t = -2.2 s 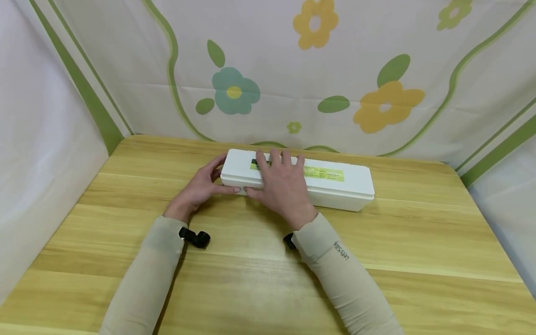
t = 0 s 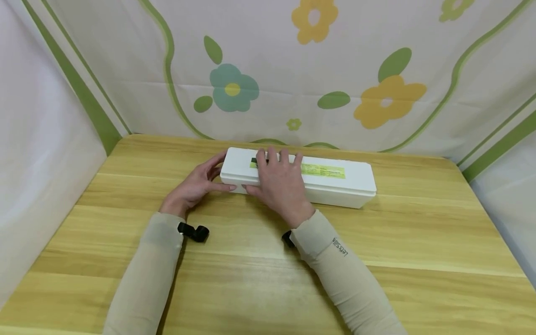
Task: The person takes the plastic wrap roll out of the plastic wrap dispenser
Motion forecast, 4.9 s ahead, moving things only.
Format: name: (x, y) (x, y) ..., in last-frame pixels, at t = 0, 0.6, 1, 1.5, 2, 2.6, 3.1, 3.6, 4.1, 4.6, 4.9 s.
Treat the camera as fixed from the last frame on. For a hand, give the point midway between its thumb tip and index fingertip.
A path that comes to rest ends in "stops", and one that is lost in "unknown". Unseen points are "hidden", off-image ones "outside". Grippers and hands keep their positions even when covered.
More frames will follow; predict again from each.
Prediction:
right hand: (254, 170) (253, 170) (253, 169) (252, 168) (251, 168) (252, 169) (263, 170) (322, 180) (333, 182) stops

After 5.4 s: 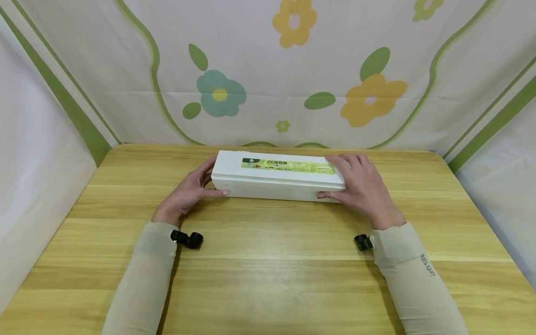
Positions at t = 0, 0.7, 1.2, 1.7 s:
right hand: (325, 178) (324, 181) (316, 178) (288, 174)

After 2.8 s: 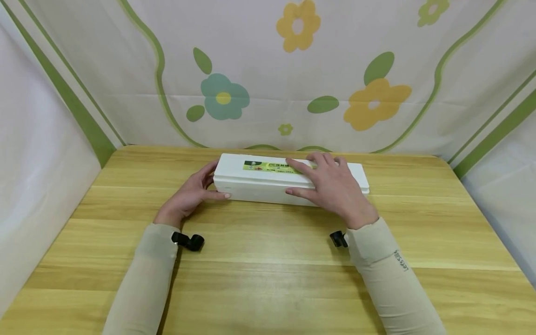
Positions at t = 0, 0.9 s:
white dispenser lid with green label: (291, 169) (297, 159)
right hand: (287, 178) (297, 167)

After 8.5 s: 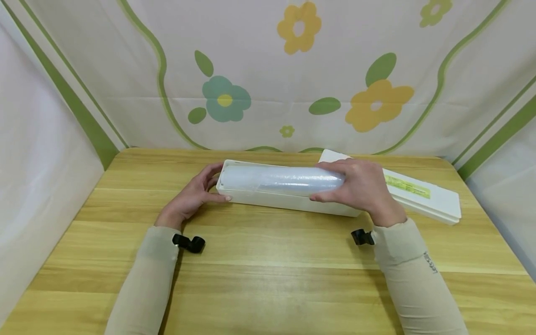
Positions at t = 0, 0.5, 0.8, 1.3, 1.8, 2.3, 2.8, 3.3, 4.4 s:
plastic wrap roll: (289, 179) (289, 177) (290, 173) (293, 173) (303, 184) (317, 200) (330, 212) (345, 219) (356, 224)
right hand: (317, 185) (319, 184) (324, 178) (328, 180) (339, 192) (352, 209) (365, 221) (378, 230) (389, 231)

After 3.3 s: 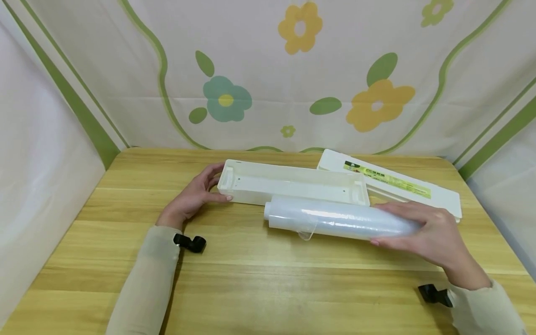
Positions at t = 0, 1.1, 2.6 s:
plastic wrap roll: (346, 220) (357, 224) (355, 226)
right hand: (379, 230) (390, 232) (385, 233)

